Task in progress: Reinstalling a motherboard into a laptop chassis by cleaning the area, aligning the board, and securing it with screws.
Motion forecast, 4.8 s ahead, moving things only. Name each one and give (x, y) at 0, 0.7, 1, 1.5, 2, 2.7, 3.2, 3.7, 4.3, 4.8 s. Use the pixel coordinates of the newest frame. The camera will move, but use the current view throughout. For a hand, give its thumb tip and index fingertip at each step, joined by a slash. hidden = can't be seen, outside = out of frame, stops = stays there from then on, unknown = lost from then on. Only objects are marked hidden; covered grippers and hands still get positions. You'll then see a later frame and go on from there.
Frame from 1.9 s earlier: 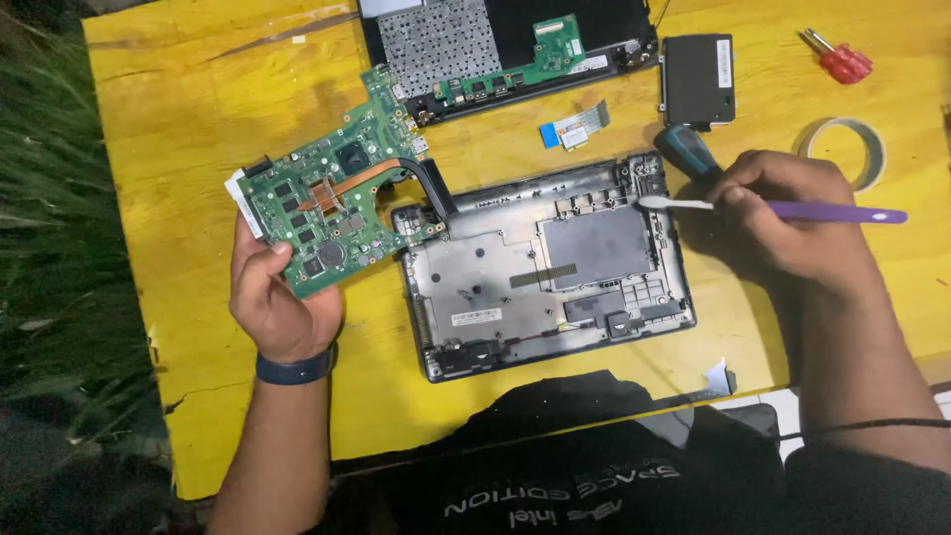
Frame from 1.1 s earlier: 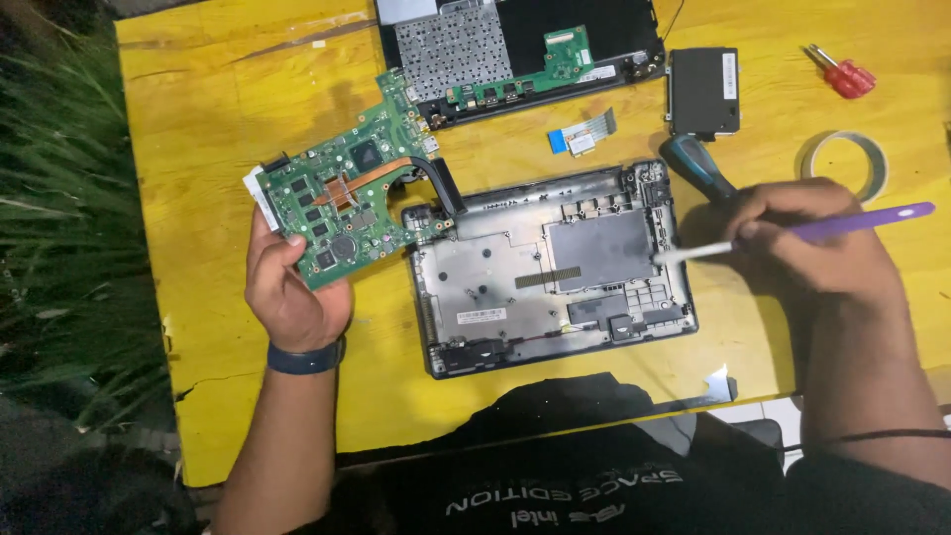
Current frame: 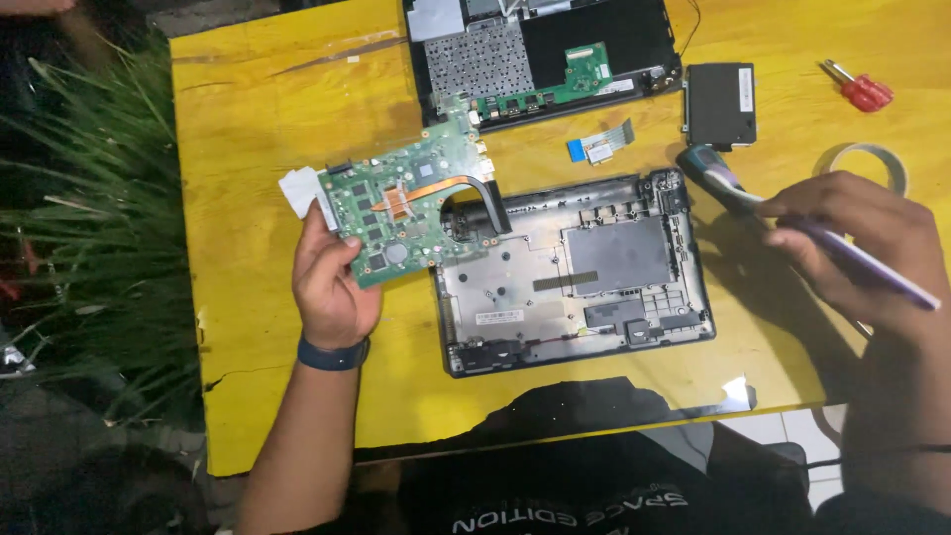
green laptop motherboard: (412, 196) (469, 213) (505, 238) (575, 240) (592, 239) (508, 237) (494, 235) (508, 243) (526, 223) (518, 224)
purple and white toothbrush: (817, 235) (746, 280) hidden hidden hidden hidden (731, 295) stops
left hand: (352, 243)/(341, 237) (410, 255)/(379, 204) (447, 271)/(437, 220) (440, 271)/(442, 229) (468, 284)/(466, 232) (442, 264)/(441, 249) (446, 261)/(397, 289) (450, 266)/(414, 289) (442, 257)/(436, 230) (436, 254)/(431, 226)
right hand: (764, 244)/(775, 227) (778, 289)/(746, 254) (623, 294)/(625, 223) (651, 255)/(652, 233) (664, 254)/(669, 244) (622, 247)/(599, 239) (606, 257)/(597, 217) (604, 271)/(599, 245) (631, 241)/(628, 223) (618, 242)/(614, 221)

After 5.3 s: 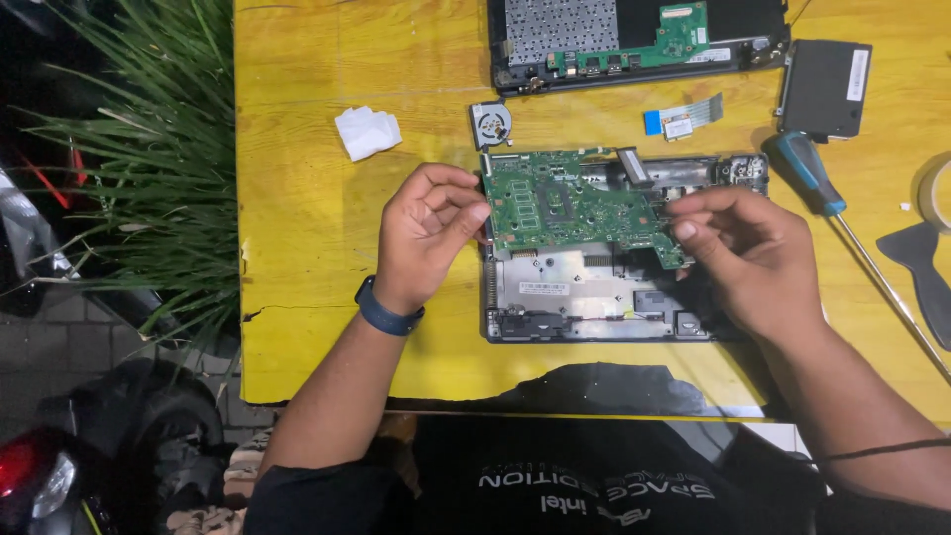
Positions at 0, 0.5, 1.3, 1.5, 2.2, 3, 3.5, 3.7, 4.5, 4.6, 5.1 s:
green laptop motherboard: (574, 204) (576, 190) (588, 261) (574, 178) (742, 112) (570, 240) stops
left hand: (485, 211)/(474, 187) (488, 216)/(454, 139) (506, 259)/(517, 230) (512, 244)/(512, 222) (449, 193)/(454, 172) (476, 212)/(485, 174) (478, 216)/(488, 177) stops
right hand: (677, 230)/(676, 210) (679, 237)/(700, 203) (757, 200)/(700, 184) (674, 267)/(633, 234) (803, 180)/(795, 196) (645, 231)/(664, 266) (644, 241)/(643, 218) (641, 242)/(644, 215) (643, 241)/(652, 194) stops

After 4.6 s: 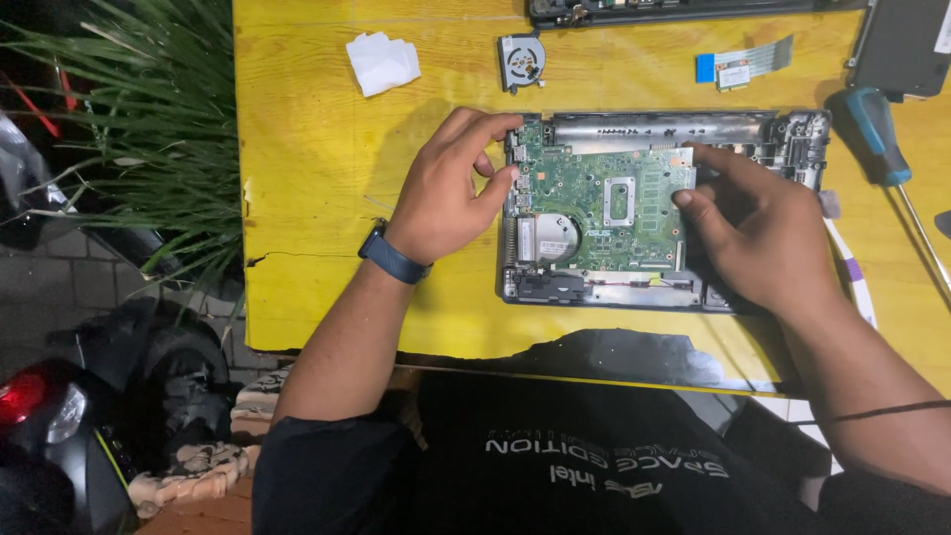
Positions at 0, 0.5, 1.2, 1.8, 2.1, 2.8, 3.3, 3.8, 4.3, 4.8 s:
left hand: (506, 169)/(518, 125) (507, 169)/(514, 125) (503, 171)/(515, 132) (508, 175)/(516, 129) (506, 176)/(515, 129) (542, 280)/(551, 267) (542, 275)/(543, 270) (536, 268)/(546, 271) (509, 186)/(512, 140) (511, 193)/(515, 126)
right hand: (684, 197)/(698, 152) (682, 202)/(694, 155) (685, 196)/(691, 146) (684, 194)/(689, 149) (685, 200)/(691, 147) (676, 209)/(682, 144) (675, 218)/(686, 154) (671, 222)/(687, 161) (672, 222)/(681, 156) (669, 226)/(677, 155)

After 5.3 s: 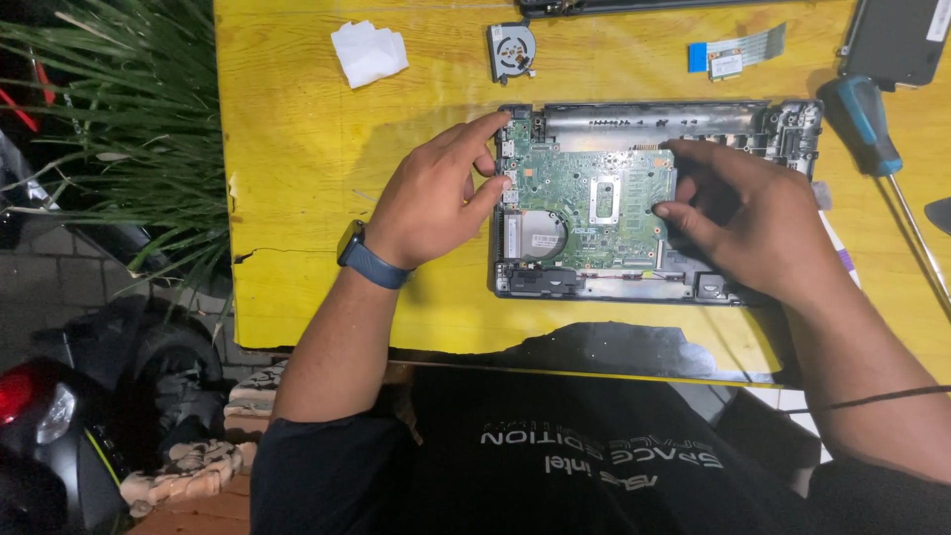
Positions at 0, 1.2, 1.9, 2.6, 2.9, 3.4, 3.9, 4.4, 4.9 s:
left hand: (502, 180)/(506, 117) (510, 184)/(506, 117) (508, 185)/(507, 118) (516, 187)/(507, 117) (520, 187)/(509, 114) (521, 187)/(510, 113) (522, 186)/(511, 114) (519, 182)/(511, 117) (518, 178)/(506, 116)
right hand: (663, 216)/(672, 146) (661, 220)/(671, 146) (663, 215)/(673, 147) (662, 220)/(667, 149) (662, 221)/(666, 150) (662, 226)/(668, 157) (662, 234)/(672, 160) (663, 224)/(673, 160) (663, 223)/(669, 169)

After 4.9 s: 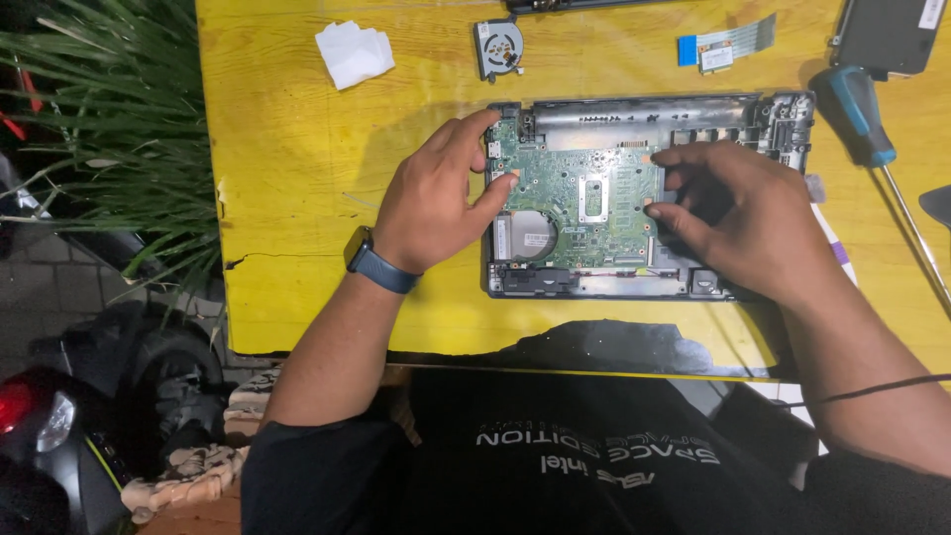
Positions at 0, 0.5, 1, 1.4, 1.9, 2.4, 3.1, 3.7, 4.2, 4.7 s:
left hand: (508, 176)/(495, 113) (472, 161)/(483, 120) (486, 190)/(476, 181) (488, 184)/(478, 170) (489, 182)/(480, 170) (485, 175)/(483, 163) (475, 168)/(488, 161) (473, 167)/(487, 161) (485, 169)/(486, 168) (495, 180)/(482, 166)
right hand: (655, 218)/(660, 163) (658, 220)/(664, 149) (661, 222)/(670, 152) (657, 218)/(665, 155) (655, 216)/(662, 163) (651, 217)/(655, 162) (649, 217)/(654, 164) (651, 213)/(655, 159) (652, 211)/(658, 151) (654, 212)/(662, 140)

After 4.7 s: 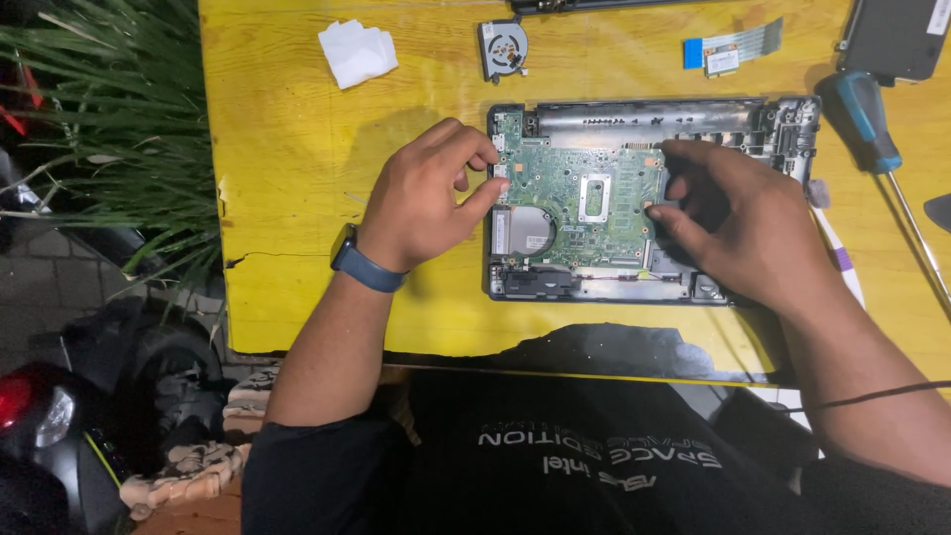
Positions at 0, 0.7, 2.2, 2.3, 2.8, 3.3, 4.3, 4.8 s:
left hand: (499, 182)/(486, 168) (504, 202)/(490, 168) (473, 232)/(505, 201) (478, 236)/(506, 200) (484, 239)/(505, 209) (510, 254)/(523, 236) (534, 270)/(517, 274) (542, 277)/(520, 270)
right hand: (658, 216)/(668, 144) (655, 216)/(665, 150) (626, 281)/(630, 161) (627, 283)/(634, 162) (628, 281)/(631, 174) (629, 284)/(635, 175) (632, 285)/(644, 197) (630, 290)/(634, 190)

